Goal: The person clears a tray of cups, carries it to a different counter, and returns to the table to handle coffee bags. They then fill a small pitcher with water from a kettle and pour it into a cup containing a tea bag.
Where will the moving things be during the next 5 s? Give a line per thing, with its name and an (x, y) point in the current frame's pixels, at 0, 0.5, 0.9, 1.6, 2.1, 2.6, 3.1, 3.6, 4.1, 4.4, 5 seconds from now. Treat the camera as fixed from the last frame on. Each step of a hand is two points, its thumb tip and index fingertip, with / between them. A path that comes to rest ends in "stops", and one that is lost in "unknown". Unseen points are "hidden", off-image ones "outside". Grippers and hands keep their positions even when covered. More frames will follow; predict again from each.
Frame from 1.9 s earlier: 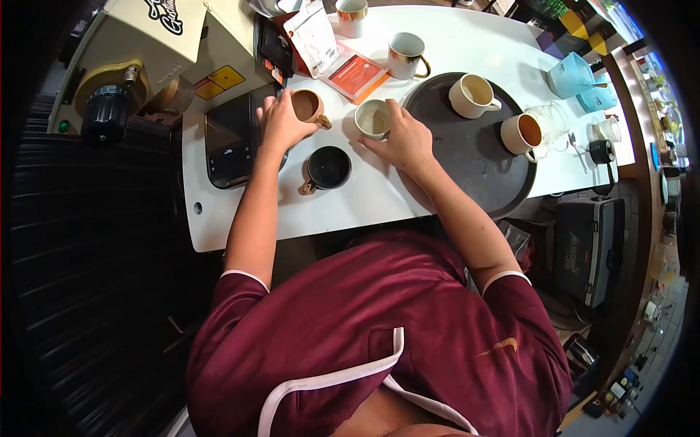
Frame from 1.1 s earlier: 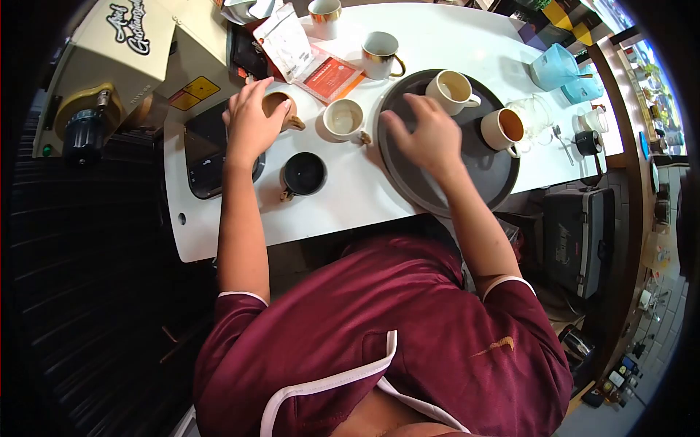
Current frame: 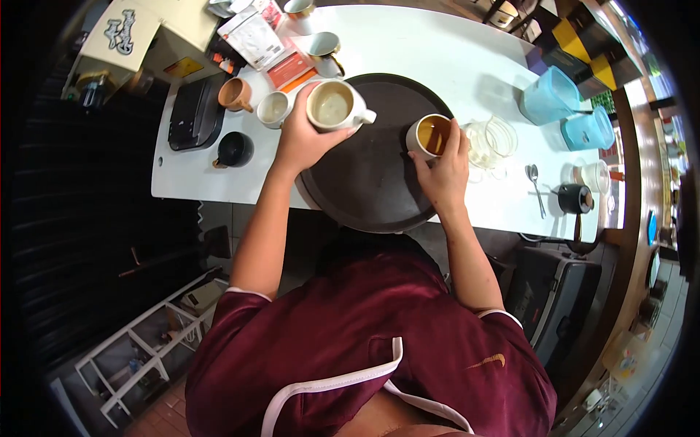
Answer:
round dark serving tray: (374, 155) (374, 155) (374, 155) (374, 155) (371, 153) (368, 157) (289, 182) (190, 269) (252, 349) (277, 374) (306, 392)
cream mug: (334, 106) (256, 170) (257, 180) (257, 170) stops
white mug with amber interior: (431, 138) (390, 37) (373, 27) (351, 20) stops
left hand: (352, 127)/(325, 82) (275, 176)/(237, 156) (275, 186)/(240, 168) (279, 178)/(236, 162) (293, 185)/(289, 198) (306, 189)/(300, 205) (210, 215)/(214, 233) (170, 312)/(178, 320) (266, 411)/(276, 412) (303, 429)/(304, 425) (335, 416)/(337, 415)
right hand: (418, 151)/(456, 118) (379, 51)/(412, 14) (363, 39)/(387, 4) (347, 34)/outside (423, 95)/(434, 91) (436, 96)/(436, 96) (399, 103)/(403, 96) (198, 178)/(201, 170) (190, 295)/(189, 288) (216, 336)/(215, 330) (259, 376)/(256, 375)

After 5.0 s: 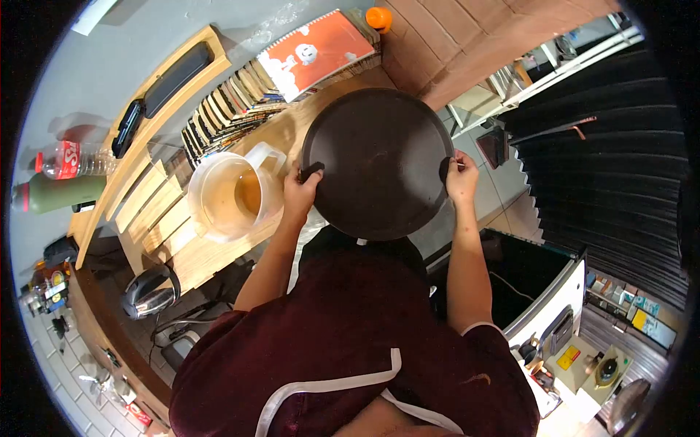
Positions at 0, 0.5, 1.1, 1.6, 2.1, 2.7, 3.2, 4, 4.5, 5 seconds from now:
round dark serving tray: (377, 164) (361, 141) (361, 137) (366, 136) (366, 136) (366, 136) hidden hidden hidden hidden
white mug with gold handle: (492, 404) (492, 404) (492, 404) (492, 404) (492, 404) (492, 404) (495, 409) (502, 417) stops
white coffee bag: (532, 397) (532, 397) (532, 397) (532, 397) (532, 397) (532, 397) (532, 397) (538, 401) (540, 405) (548, 413)
orange and pink coffee bag: (509, 383) (509, 383) (509, 383) (509, 383) (509, 383) (509, 383) (509, 383) (509, 383) (511, 385) (514, 405)
left hand: (318, 167)/(309, 155) (307, 156)/(296, 152) (315, 147)/(293, 149) (396, 134)/(393, 127) (490, 242)/(490, 234) (501, 364)/(504, 359) (524, 378)/(525, 375) (543, 395)/(548, 392) (547, 396)/(546, 392) (555, 398)/(553, 395)
right hand: (452, 156)/(455, 149) (419, 132)/(421, 119) (411, 124)/(415, 107) (480, 158)/(480, 151) (516, 356)/(518, 349) (486, 409)/(480, 413) (487, 412)/(486, 410) (501, 394)/(492, 394) (503, 396)/(498, 394) (502, 408)/(500, 408)

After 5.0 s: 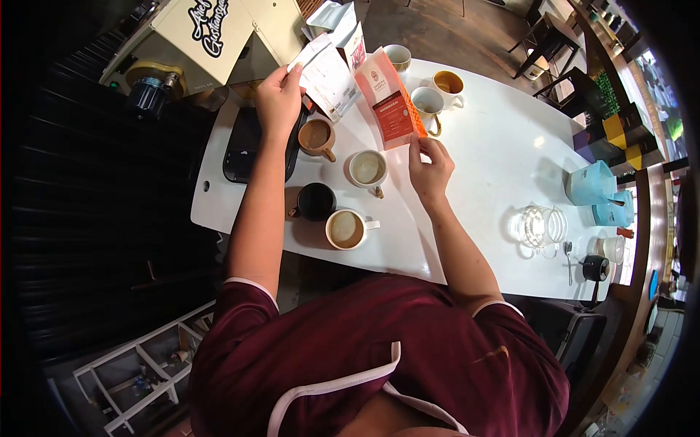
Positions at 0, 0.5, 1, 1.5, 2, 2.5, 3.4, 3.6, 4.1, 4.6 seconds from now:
orange and pink coffee bag: (389, 101) (399, 104) (381, 96) (345, 80) (315, 28) (297, 38) (305, 80) (306, 87) (300, 66) (300, 88)
left hand: (301, 63)/(303, 66) (327, 67)/(327, 74) (307, 63)/(312, 65) (297, 76)/(295, 71) (265, 48)/(261, 39) (264, 46)/(263, 34) (293, 62)/(290, 56) (294, 70)/(293, 63) (325, 76)/(318, 64) (401, 109)/(396, 100)
right hand: (413, 137)/(417, 138) (442, 147)/(444, 152) (436, 138)/(438, 141) (428, 122)/(428, 114) (440, 142)/(436, 141) (444, 152)/(440, 151) (453, 159)/(449, 157) (457, 162)/(453, 160) (476, 184)/(473, 182) (539, 234)/(542, 231)

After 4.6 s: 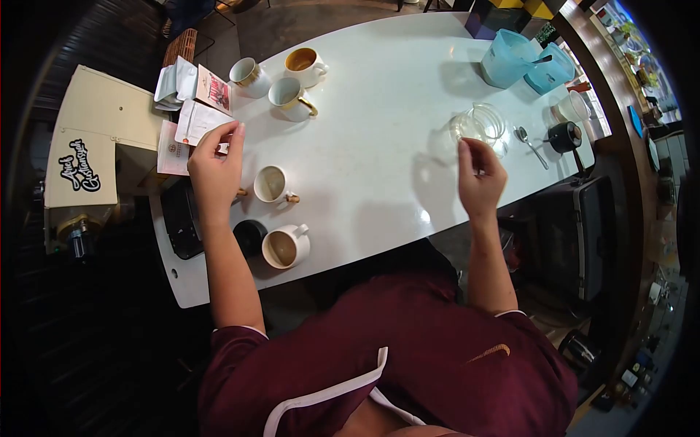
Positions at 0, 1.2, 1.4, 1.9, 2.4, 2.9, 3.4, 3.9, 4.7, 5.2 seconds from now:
white mug with gold handle: (290, 98) (290, 98) (290, 98) (295, 100) (383, 90) (432, 152) (429, 159) stops
left hand: (239, 127)/(235, 121) (335, 149)/(320, 146) (329, 118)/(307, 119) (312, 94)/(311, 109) (410, 111)/(389, 123) (439, 171)/(419, 179) (436, 178)/(419, 185) (437, 168)/(420, 173) (560, 153)/(554, 149) (581, 151)/(578, 141)
right hand: (463, 142)/(466, 137) (486, 120)/(486, 129) (488, 128)/(495, 123) (511, 150)/(515, 145) (530, 180)/(532, 176) (522, 268)/(522, 265) (531, 284)/(533, 280) (540, 277)/(542, 274) (587, 186)/(591, 178) (583, 183)/(583, 176)

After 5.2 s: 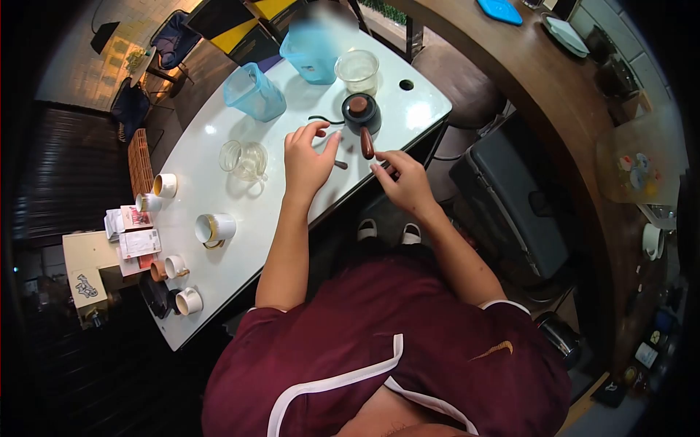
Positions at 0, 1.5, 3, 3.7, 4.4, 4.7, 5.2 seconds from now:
small black gooseneck pitcher: (362, 115) (366, 114) (366, 127) (469, 249) (535, 287) (546, 290) (555, 296)
black lid with wooden knob: (359, 106) (309, 184) stops
left hand: (337, 134)/(328, 125) (314, 184)/(303, 173) (372, 154)/(370, 163) (448, 270)/(434, 269) (529, 321)/(520, 322) (540, 320)/(532, 319) (546, 317)/(540, 315)
right hand: (377, 165)/(380, 153) (381, 128)/(382, 107) (496, 215)/(506, 201) (511, 362)/(517, 359) (547, 386)/(545, 379) stops

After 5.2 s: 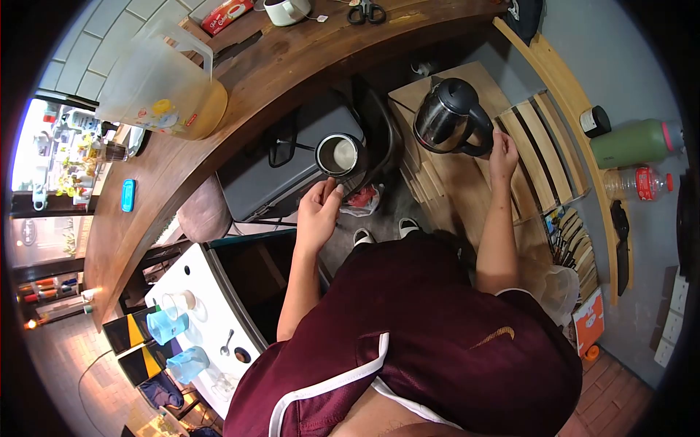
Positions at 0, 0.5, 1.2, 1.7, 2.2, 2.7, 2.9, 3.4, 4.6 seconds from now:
small black gooseneck pitcher: (340, 155) (347, 154) (356, 145) (358, 138) (337, 148) (328, 155) (324, 155) (318, 154) (290, 183)
steel and black electric kettle: (447, 115) (447, 115) (447, 115) (447, 114) (446, 115) (449, 115) (454, 112) (443, 127) (351, 147)
left hand: (340, 184)/(335, 195) (349, 183)/(344, 193) (354, 174)/(351, 182) (358, 167)/(357, 176) (341, 176)/(340, 187) (331, 183)/(331, 194) (325, 183)/(324, 196) (314, 185)/(311, 194) (293, 212)/(291, 220)
right hand: (497, 126)/(493, 131) (497, 125)/(493, 132) (499, 128)/(494, 132) (483, 126)/(481, 131) (485, 123)/(482, 126) (493, 124)/(487, 128) (511, 124)/(498, 132) (540, 114)/(505, 123) (361, 94)/(389, 103)

